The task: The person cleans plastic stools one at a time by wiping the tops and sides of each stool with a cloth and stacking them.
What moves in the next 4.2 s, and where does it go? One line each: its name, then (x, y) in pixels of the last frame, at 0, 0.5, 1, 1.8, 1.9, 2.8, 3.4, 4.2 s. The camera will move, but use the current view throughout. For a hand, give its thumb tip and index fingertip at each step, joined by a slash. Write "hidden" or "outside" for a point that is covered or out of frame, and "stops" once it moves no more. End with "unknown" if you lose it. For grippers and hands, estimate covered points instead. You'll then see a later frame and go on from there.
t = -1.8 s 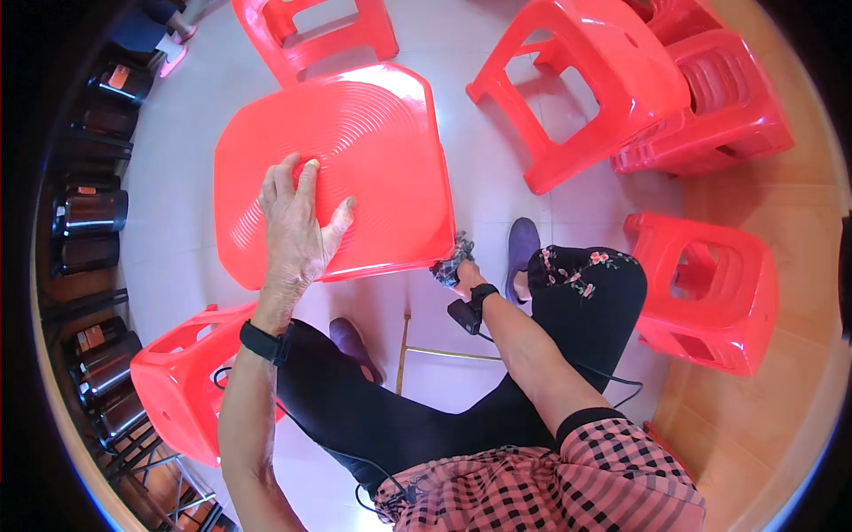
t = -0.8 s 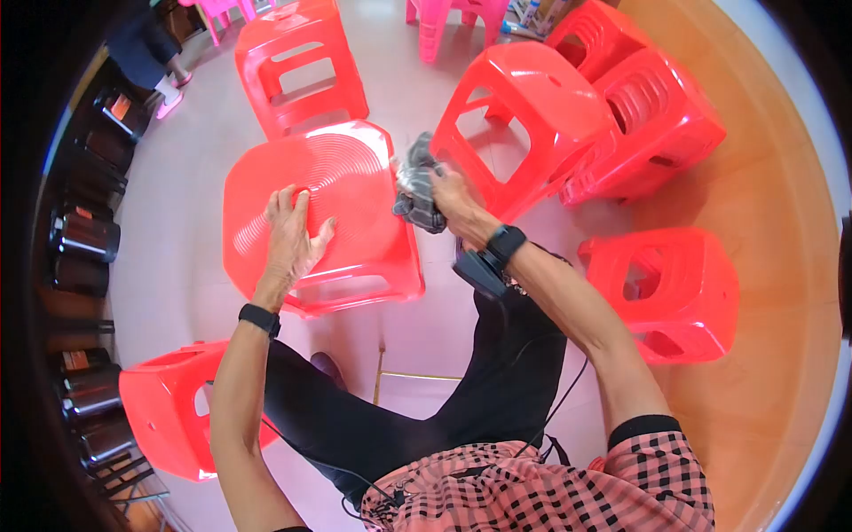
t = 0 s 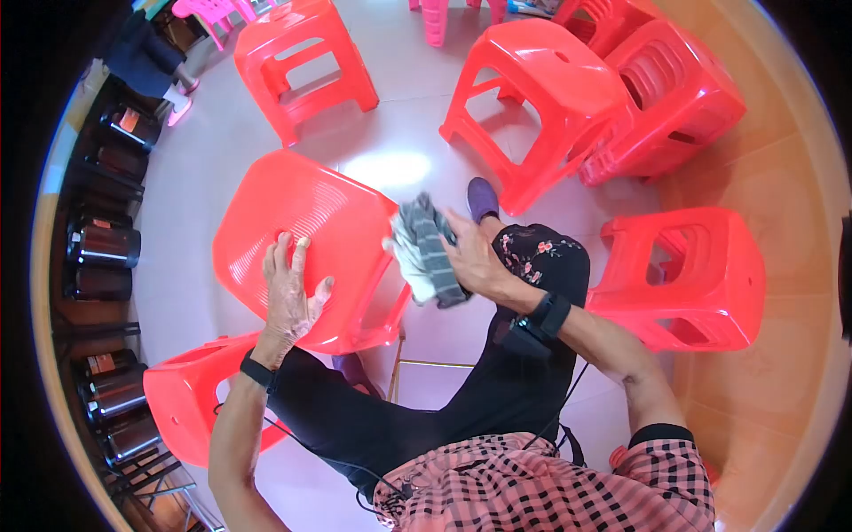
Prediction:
gray striped cloth: (426, 250) (411, 200) (437, 243) (392, 335) (393, 325) (438, 220) (405, 186) (401, 318)
red plastic stool: (314, 250) (320, 243) (320, 226) (306, 245) (307, 245) (311, 238) (322, 237) (334, 236)
left hand: (324, 275)/(300, 235) (328, 272)/(302, 231) (332, 277)/(300, 237) (327, 270)/(302, 228) (327, 270)/(302, 228) (329, 254)/(303, 216) (259, 284)/(267, 284) (269, 252)/(250, 227)
right hand: (420, 237)/(417, 220) (410, 192)/(404, 195) (430, 233)/(438, 238) (392, 309)/(385, 315) (393, 305)/(392, 316) (429, 190)/(410, 196) (398, 168)/(402, 160) (401, 304)/(406, 293)

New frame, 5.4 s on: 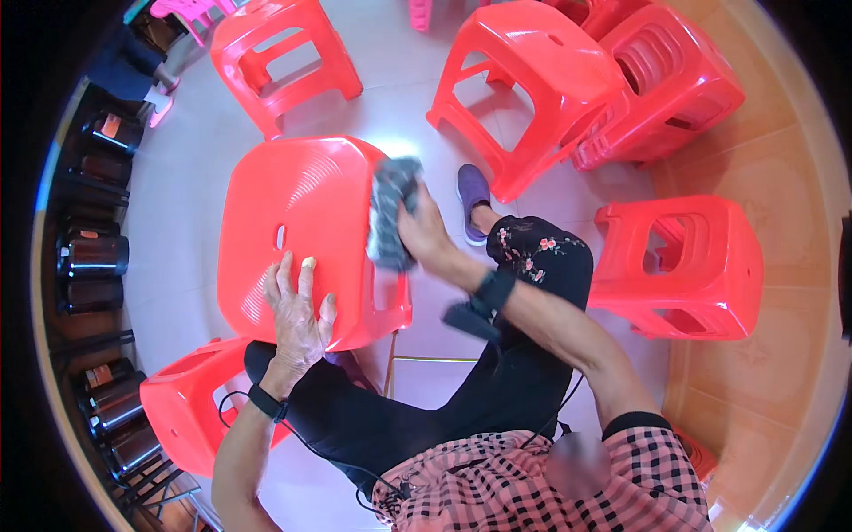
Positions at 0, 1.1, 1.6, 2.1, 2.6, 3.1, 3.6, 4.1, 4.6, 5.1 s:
gray striped cloth: (391, 213) (418, 191) (405, 247) (412, 186) (415, 315) (399, 313) (398, 226) (401, 235) (344, 329) (344, 192)
red plastic stool: (313, 242) (319, 216) (319, 222) (315, 224) (307, 228) (295, 239) (298, 242) (329, 213) (315, 212) (304, 215)
left hand: (326, 294)/(309, 258) (328, 293)/(306, 257) (323, 284)/(305, 248) (326, 286)/(305, 253) (326, 286)/(307, 248) (324, 280)/(302, 245) (292, 318)/(265, 293) (275, 282)/(260, 266) (238, 241)/(226, 213) (320, 225)/(307, 191)
right hand: (388, 194)/(397, 174) (421, 177)/(431, 184) (401, 243)/(418, 236) (412, 178)/(420, 174) (409, 303)/(411, 306) (389, 283)/(390, 300) (400, 194)/(379, 210) (415, 206)/(389, 217) (337, 293)/(332, 309) (354, 220)/(355, 179)

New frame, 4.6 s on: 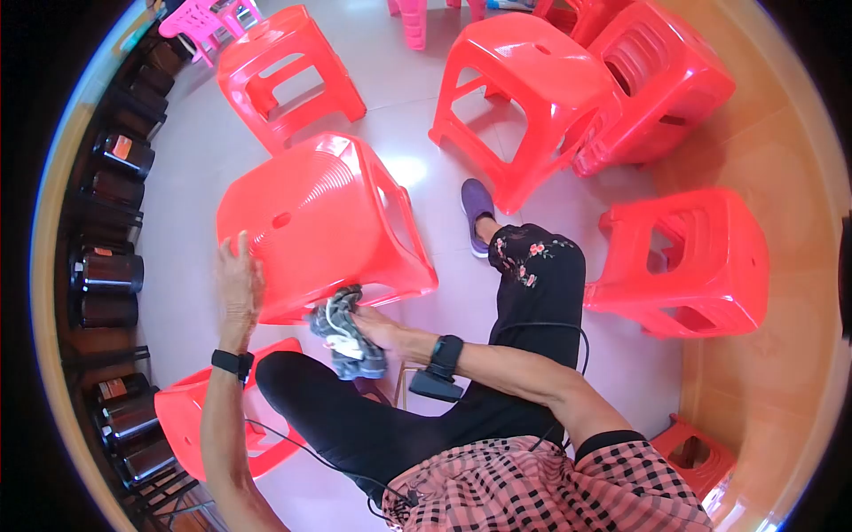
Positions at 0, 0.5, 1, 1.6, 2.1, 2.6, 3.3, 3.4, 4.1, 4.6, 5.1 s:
gray striped cloth: (346, 335) (341, 207) (336, 145) (418, 261) (364, 144) (396, 182) (435, 266) (433, 276) (367, 199) (389, 208) (352, 333)
red plastic stool: (319, 229) (307, 230) (311, 232) (322, 229) (329, 215) (337, 202) (313, 215) (307, 220) (306, 238) (311, 233) (313, 253)
left hand: (248, 256)/(236, 230) (323, 239)/(309, 208) (328, 239)/(312, 206) (322, 236)/(310, 204) (325, 237)/(313, 207) (328, 239)/(312, 207) (326, 240)/(310, 207) (323, 238)/(309, 206) (329, 236)/(310, 205) (328, 241)/(313, 208) (290, 294)/(268, 254)
right hand: (339, 302)/(335, 317) (350, 232)/(350, 195) (335, 132)/(360, 114) (419, 247)/(421, 241) (360, 127)/(373, 128) (392, 169)/(408, 169) (435, 250)/(447, 258) (432, 258)/(439, 268) (362, 173)/(380, 170) (392, 185)/(374, 205) (355, 325)/(360, 302)

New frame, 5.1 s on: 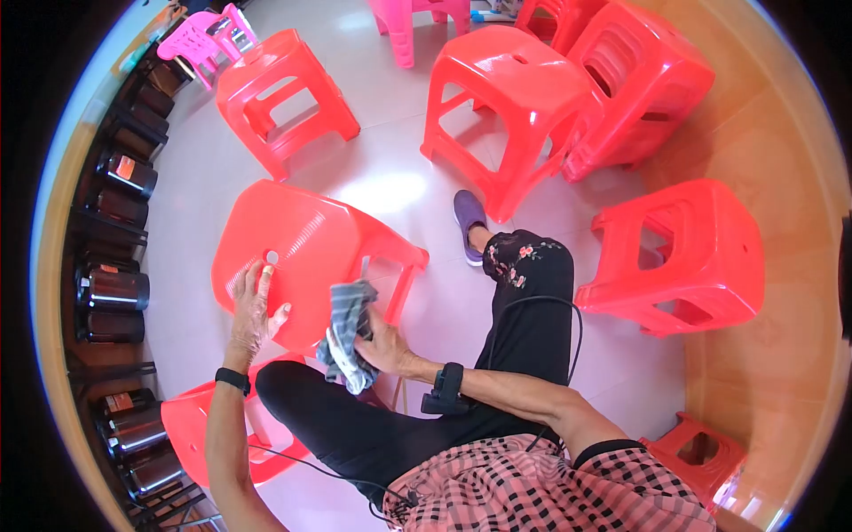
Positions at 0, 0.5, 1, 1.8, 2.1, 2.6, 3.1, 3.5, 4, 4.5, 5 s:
gray striped cloth: (347, 336) (337, 223) (387, 229) (424, 252) (416, 269) (383, 233) (285, 199) (265, 209) (308, 231) (259, 211) (256, 269)
red plastic stool: (310, 263) (300, 266) (312, 252) (320, 229) (302, 244) (283, 259) (271, 257) (270, 266) (287, 272) (287, 278) (295, 264)
left hand: (290, 301)/(268, 264) (319, 270)/(298, 239) (314, 273)/(297, 242) (319, 272)/(296, 242) (315, 272)/(295, 243) (318, 267)/(294, 237) (321, 269)/(297, 239) (320, 265)/(296, 238) (242, 294)/(213, 284) (244, 292)/(227, 284) (242, 296)/(227, 286)
right hand: (350, 328)/(355, 308) (340, 236)/(354, 206) (376, 210)/(389, 218) (420, 248)/(436, 244) (411, 256)/(422, 262) (375, 213)/(389, 206) (265, 190)/(267, 169) (269, 216)/(256, 191) (320, 231)/(319, 205) (237, 213)/(248, 190) (254, 300)/(253, 275)

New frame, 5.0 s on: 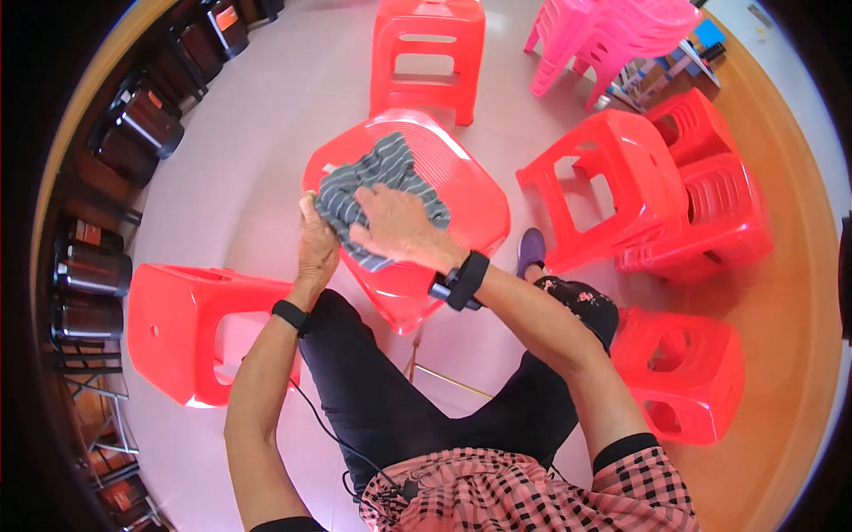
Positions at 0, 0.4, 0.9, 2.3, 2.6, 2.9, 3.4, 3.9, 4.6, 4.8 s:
gray striped cloth: (378, 194) (408, 258) (446, 158) (520, 263) (509, 260) (506, 263) (503, 263) (509, 257) (568, 252) (593, 266)
red plastic stool: (406, 213) (403, 204) (412, 213) (405, 212) (383, 195) (350, 170) (278, 188) (263, 209) (252, 198) (252, 198)
left hand: (328, 208)/(316, 188) (328, 206)/(318, 189) (331, 207)/(318, 187) (471, 261)/(488, 211) (438, 230)/(454, 179) (385, 190)/(398, 141) (289, 162)/(286, 127) (300, 156)/(294, 125) (570, 177)/(549, 177) (613, 171)/(582, 172)
right hand: (358, 222)/(367, 197) (424, 298)/(412, 270) (455, 143)/(470, 123) (532, 239)/(527, 240) (518, 238)/(513, 240) (511, 245)/(505, 246) (510, 246)/(508, 246) (521, 241)/(517, 243) (592, 244)/(582, 242) (615, 259)/(606, 253)

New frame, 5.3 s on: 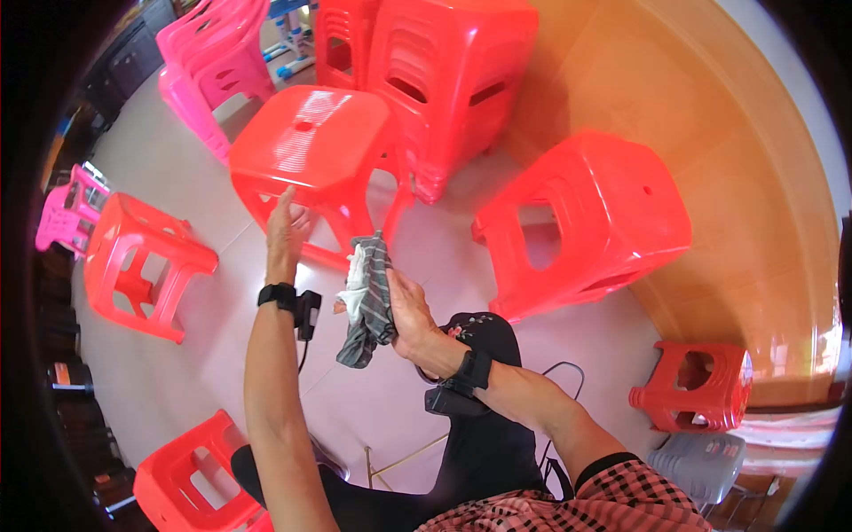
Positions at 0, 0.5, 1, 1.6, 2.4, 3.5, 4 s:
gray striped cloth: (366, 299) (363, 293) (347, 281) (312, 378) (218, 323) (197, 289) (298, 310)
red plastic stool: (319, 170) (317, 197) (285, 322) (278, 342) stops
left hand: (288, 183)/(288, 188) (280, 225)/(292, 240) (249, 386)/(279, 378) (226, 395)/(206, 386) (223, 397)/(205, 389) (292, 382)/(251, 357) (289, 380)/(247, 358)
right hand: (383, 264)/(363, 267) (381, 257)/(362, 259) (347, 289)/(354, 254) (312, 403)/(302, 373) (209, 336)/(206, 310) (195, 285)/(191, 259) (314, 315)/(314, 282)

